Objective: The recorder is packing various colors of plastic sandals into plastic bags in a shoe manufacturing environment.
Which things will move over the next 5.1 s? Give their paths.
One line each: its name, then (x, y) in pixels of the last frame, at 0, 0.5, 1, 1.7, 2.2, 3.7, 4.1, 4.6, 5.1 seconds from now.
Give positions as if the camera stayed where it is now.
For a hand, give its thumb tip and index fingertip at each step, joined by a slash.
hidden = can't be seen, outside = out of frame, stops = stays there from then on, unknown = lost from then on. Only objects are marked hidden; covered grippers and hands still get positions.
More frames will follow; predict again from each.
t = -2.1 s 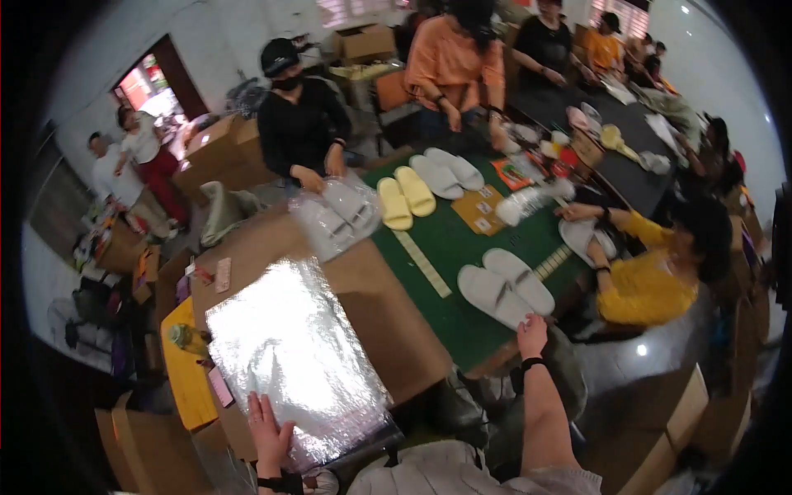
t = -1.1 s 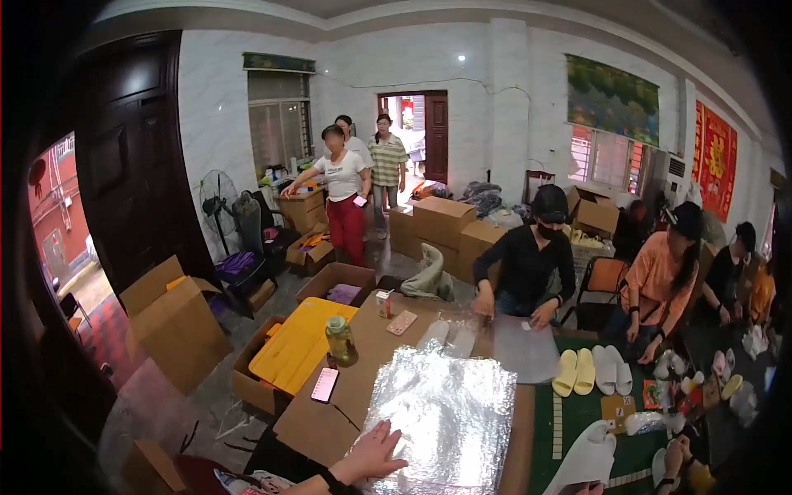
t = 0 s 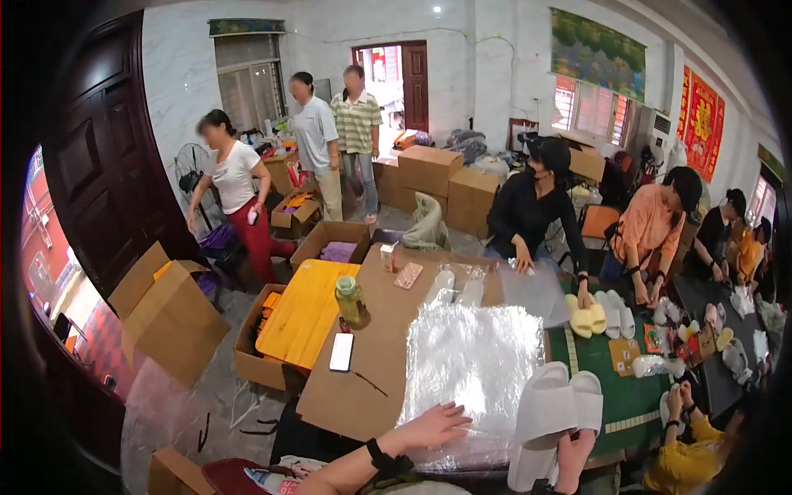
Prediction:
pair of light grey sandals: (554, 423) (561, 434) (534, 452) (502, 434) (478, 374) (464, 364) (472, 369) stops
left hand: (462, 436)/(468, 420) (464, 430)/(472, 420) (473, 402)/(476, 397) (499, 432)/(511, 414) (488, 443)/(504, 421) (430, 415)/(422, 399) (421, 424)/(420, 422) (403, 419)/(407, 419) (404, 407)/(409, 405)
right hand: (565, 430)/(572, 426) (574, 440)/(581, 437) (539, 465)/(549, 444) (502, 441)/(511, 436) (477, 379)/(488, 379) (526, 415)/(526, 412) (528, 420)/(526, 419) (532, 415)/(528, 414) (540, 404)/(537, 401)

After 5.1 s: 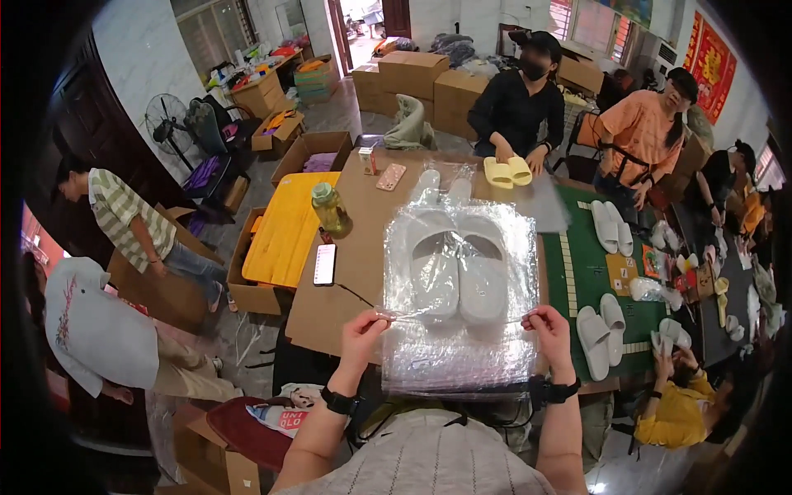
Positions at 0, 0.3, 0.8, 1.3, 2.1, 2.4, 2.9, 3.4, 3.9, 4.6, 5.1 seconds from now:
left hand: (382, 320)/(388, 317) (387, 324)/(390, 325) (390, 307)/(401, 308) (390, 305)/(395, 303) (388, 322)/(390, 328) (389, 321)/(395, 326) (399, 316)/(404, 315) (413, 331)/(399, 328) (430, 358)/(441, 330) (443, 366)/(453, 332) (442, 358)/(442, 319)
right hand: (532, 317)/(529, 313) (519, 335)/(514, 333) (509, 314)/(508, 331) (525, 296)/(528, 298) (500, 330)/(500, 333) (522, 317)/(524, 318) (540, 302)/(542, 296) (527, 319)/(534, 303) (522, 312)/(531, 296) (476, 289)/(485, 280) (458, 264)/(475, 267)

